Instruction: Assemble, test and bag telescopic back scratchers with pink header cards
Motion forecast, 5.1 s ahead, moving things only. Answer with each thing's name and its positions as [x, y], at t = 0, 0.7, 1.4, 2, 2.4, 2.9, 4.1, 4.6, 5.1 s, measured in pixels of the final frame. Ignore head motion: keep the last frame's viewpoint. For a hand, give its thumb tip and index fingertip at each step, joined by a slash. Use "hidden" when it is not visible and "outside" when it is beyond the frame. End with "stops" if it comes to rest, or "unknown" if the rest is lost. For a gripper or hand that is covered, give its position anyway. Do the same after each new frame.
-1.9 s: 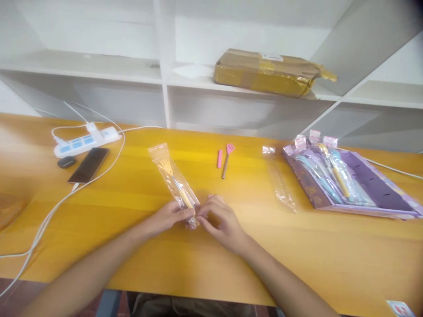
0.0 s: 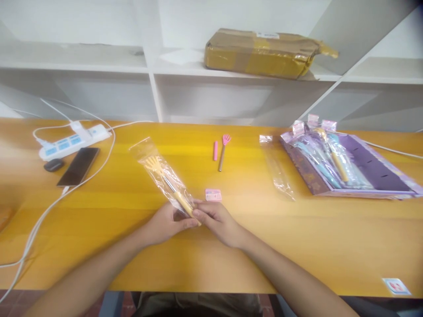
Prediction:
yellow back scratcher in clear bag: [169, 184] [173, 186] [173, 185] [173, 193] [177, 220] [189, 242] [187, 257] [190, 259] [190, 260]
pink header card: [213, 195] [213, 195] [213, 195] [213, 195] [213, 195] [213, 194] [203, 196] [203, 188] [211, 185]
left hand: [199, 222]/[201, 210] [199, 226]/[193, 219] [197, 216]/[195, 230] [162, 171]/[162, 171] [167, 175]/[162, 167] [184, 192]/[182, 188] [186, 196]/[183, 191] [190, 211]/[192, 197] [192, 211]/[202, 192]
right hand: [195, 212]/[199, 228] [196, 210]/[203, 222] [196, 210]/[198, 226] [186, 230]/[194, 234] [210, 198]/[211, 196] [217, 196]/[215, 190] [201, 207]/[198, 209] [207, 191]/[208, 191] [211, 190]/[215, 190]

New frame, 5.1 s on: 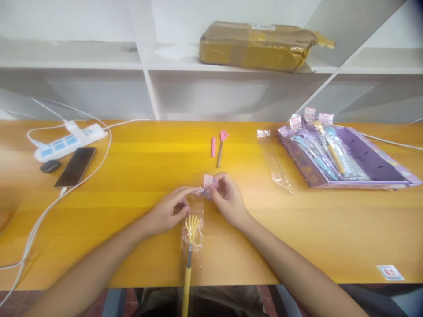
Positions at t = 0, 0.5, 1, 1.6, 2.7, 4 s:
pink header card: [208, 181] [205, 185] [199, 187] [196, 196] [193, 199] [190, 197]
left hand: [190, 208]/[201, 189] [188, 207]/[197, 188] [179, 199]/[196, 189] [172, 183]/[201, 191] [169, 183]/[197, 184] [193, 206]/[197, 195]
right hand: [209, 186]/[213, 186] [211, 183]/[216, 186] [207, 188]/[207, 185] [205, 192]/[196, 190] [206, 195]/[196, 193] [200, 199]/[194, 198]

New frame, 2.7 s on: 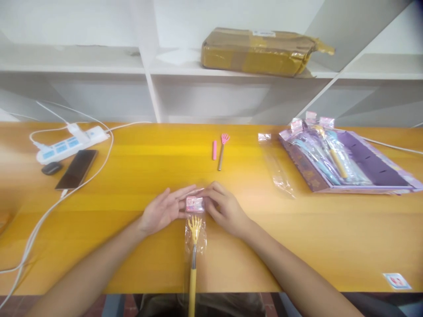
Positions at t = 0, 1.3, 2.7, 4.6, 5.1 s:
yellow back scratcher in clear bag: [194, 259] [194, 255] [187, 254] hidden [334, 155]
pink header card: [194, 203] [191, 201] [187, 200] hidden [331, 123]
left hand: [170, 186]/[198, 187] [194, 210]/[198, 199] [187, 199]/[192, 195] [189, 210]/[198, 208] [190, 210]/[194, 216]
right hand: [207, 199]/[197, 197] [201, 203]/[196, 202] [200, 219]/[203, 191] unknown

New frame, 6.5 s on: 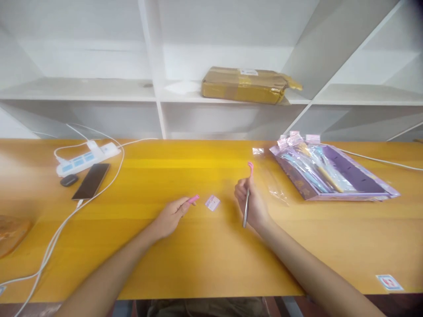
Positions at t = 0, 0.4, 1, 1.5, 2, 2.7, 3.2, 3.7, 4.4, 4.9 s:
pink claw back scratcher with telescopic metal shaft: [248, 195] [248, 195] [234, 195] [232, 197] [232, 198] [229, 198] [222, 189] [220, 194] [219, 200] [219, 204]
pink handle grip: [191, 201] [194, 202] [194, 202] [191, 199] [193, 203] [193, 203] [182, 195] [182, 198] [188, 205] [191, 210]
left hand: [189, 202]/[196, 202] [192, 205]/[199, 202] [191, 203]/[199, 201] [188, 201]/[197, 197] [189, 205]/[199, 201] [189, 203]/[198, 202] [182, 192]/[181, 191] [175, 190]/[177, 191] [180, 200]/[185, 195] [185, 206]/[188, 205]
right hand: [249, 173]/[244, 187] [254, 181]/[247, 189] [240, 188]/[237, 195] [238, 194]/[232, 196] [237, 195]/[232, 200] [234, 198]/[227, 204] [238, 187]/[236, 191] [234, 199]/[231, 202] [232, 205]/[228, 208] [227, 211]/[222, 213]

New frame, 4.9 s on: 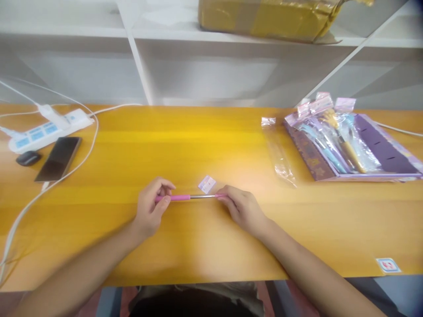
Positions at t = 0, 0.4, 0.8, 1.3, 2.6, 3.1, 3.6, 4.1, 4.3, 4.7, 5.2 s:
pink claw back scratcher with telescopic metal shaft: [210, 196] [208, 199] [205, 202] [207, 194] [193, 207] [193, 202] [190, 137] [183, 77] [212, 75] [204, 66] [204, 74]
pink handle grip: [176, 198] [178, 199] [177, 202] [179, 195] [179, 207] [177, 201] [157, 141] outside outside outside outside
left hand: [168, 194]/[173, 191] [171, 198]/[177, 195] [171, 201]/[177, 199] [172, 198]/[177, 194] [176, 205]/[174, 210] [174, 203]/[171, 209] [144, 133]/[137, 156] outside outside outside outside
right hand: [221, 198]/[215, 199] [218, 200]/[213, 201] [216, 204]/[211, 205] [217, 197]/[212, 197] [205, 210]/[200, 207] [207, 210]/[202, 208] [229, 137]/[229, 146] [380, 59]/[332, 72] outside outside/[397, 54] [412, 65]/[402, 58]

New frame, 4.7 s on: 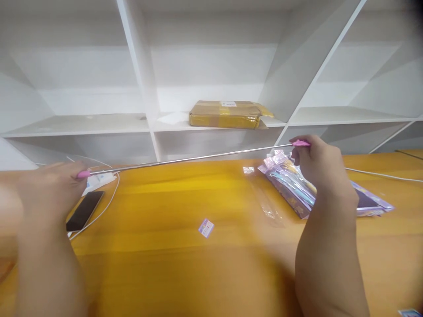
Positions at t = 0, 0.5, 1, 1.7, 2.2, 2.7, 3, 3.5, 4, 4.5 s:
pink claw back scratcher with telescopic metal shaft: [195, 158] [196, 160] [201, 163] [212, 166] [185, 184] [188, 191] [186, 202] [183, 195] [211, 162] [214, 165]
pink handle grip: [83, 174] [81, 176] [91, 178] [103, 181] [165, 190] [171, 195] [174, 202] [170, 197] [92, 175] [112, 176]
right hand: [304, 150]/[290, 144] [299, 149]/[296, 144] [308, 154]/[303, 154] [298, 153]/[301, 157] [220, 175]/[217, 176] [214, 189]/[210, 194] [203, 202]/[205, 207] [194, 193]/[194, 192] [302, 144]/[288, 144] [295, 147]/[290, 145]

